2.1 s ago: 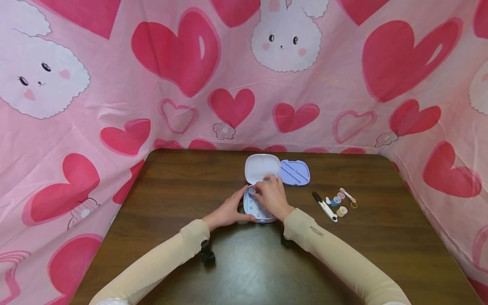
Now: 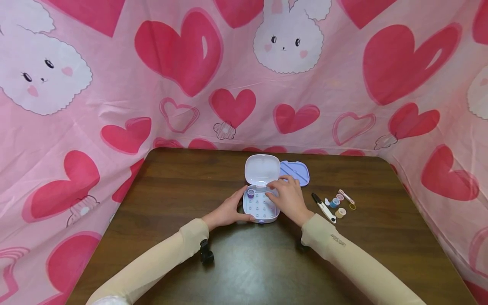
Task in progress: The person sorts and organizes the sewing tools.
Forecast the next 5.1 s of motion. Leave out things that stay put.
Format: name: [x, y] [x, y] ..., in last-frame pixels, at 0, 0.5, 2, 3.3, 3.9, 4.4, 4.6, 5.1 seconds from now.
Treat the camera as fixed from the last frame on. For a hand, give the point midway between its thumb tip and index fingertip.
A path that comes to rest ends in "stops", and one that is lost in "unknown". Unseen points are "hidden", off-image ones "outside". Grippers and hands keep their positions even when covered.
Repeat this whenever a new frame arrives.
right hand: [267, 192] [279, 193] [320, 203] [345, 212] stops

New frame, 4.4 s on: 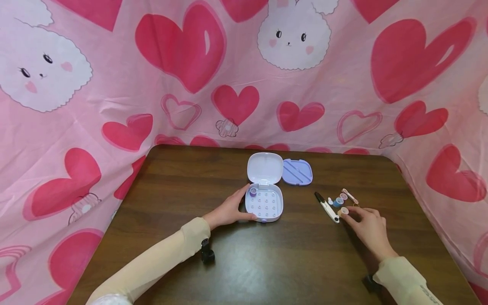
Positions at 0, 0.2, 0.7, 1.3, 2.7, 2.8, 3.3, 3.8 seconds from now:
pale yellow thread spool: [343, 212] [344, 212] [343, 211] [334, 207] [305, 198] [303, 196] [291, 193] [281, 191]
right hand: [347, 214] [347, 213] [347, 214] [338, 211] [307, 200] [305, 199] [292, 196] [281, 193]

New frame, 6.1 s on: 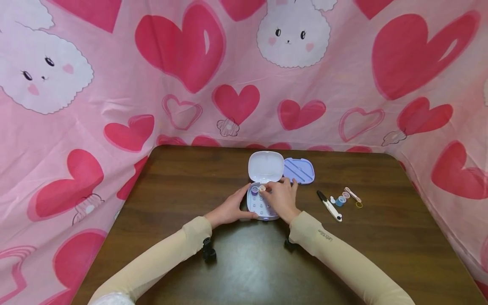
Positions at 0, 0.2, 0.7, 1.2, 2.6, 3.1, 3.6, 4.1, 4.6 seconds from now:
right hand: [261, 192] [261, 192] [261, 193] [262, 193] [289, 192] [309, 194] [328, 197] [343, 200] [345, 200]

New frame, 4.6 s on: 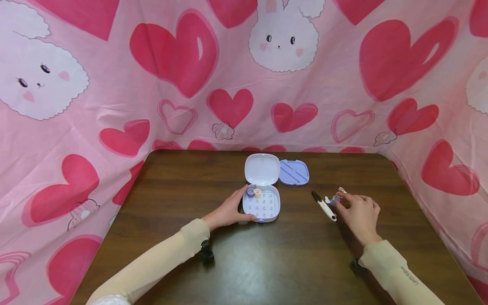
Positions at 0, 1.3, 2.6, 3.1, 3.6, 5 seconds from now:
blue thread spool: [335, 200] [336, 199] [312, 192] [299, 190] [287, 189] [266, 191]
right hand: [339, 200] [341, 198] [315, 193] [302, 191] [289, 190] [267, 193]

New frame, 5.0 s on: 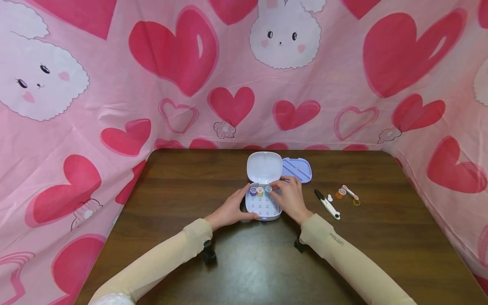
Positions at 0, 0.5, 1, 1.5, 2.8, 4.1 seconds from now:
right hand: [269, 191] [268, 192] [268, 193] [270, 191] [297, 188] [342, 193]

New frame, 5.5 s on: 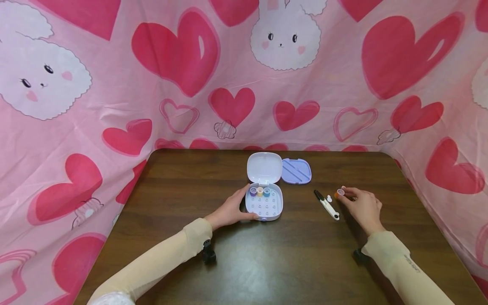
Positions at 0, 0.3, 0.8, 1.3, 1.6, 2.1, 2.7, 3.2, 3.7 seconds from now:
orange thread spool: [339, 194] [339, 194] [339, 194] [338, 194] [334, 192] [323, 191] [309, 188] [300, 189] [290, 187]
right hand: [343, 193] [342, 194] [342, 193] [342, 193] [337, 193] [326, 191] [313, 189] [303, 188] [292, 188]

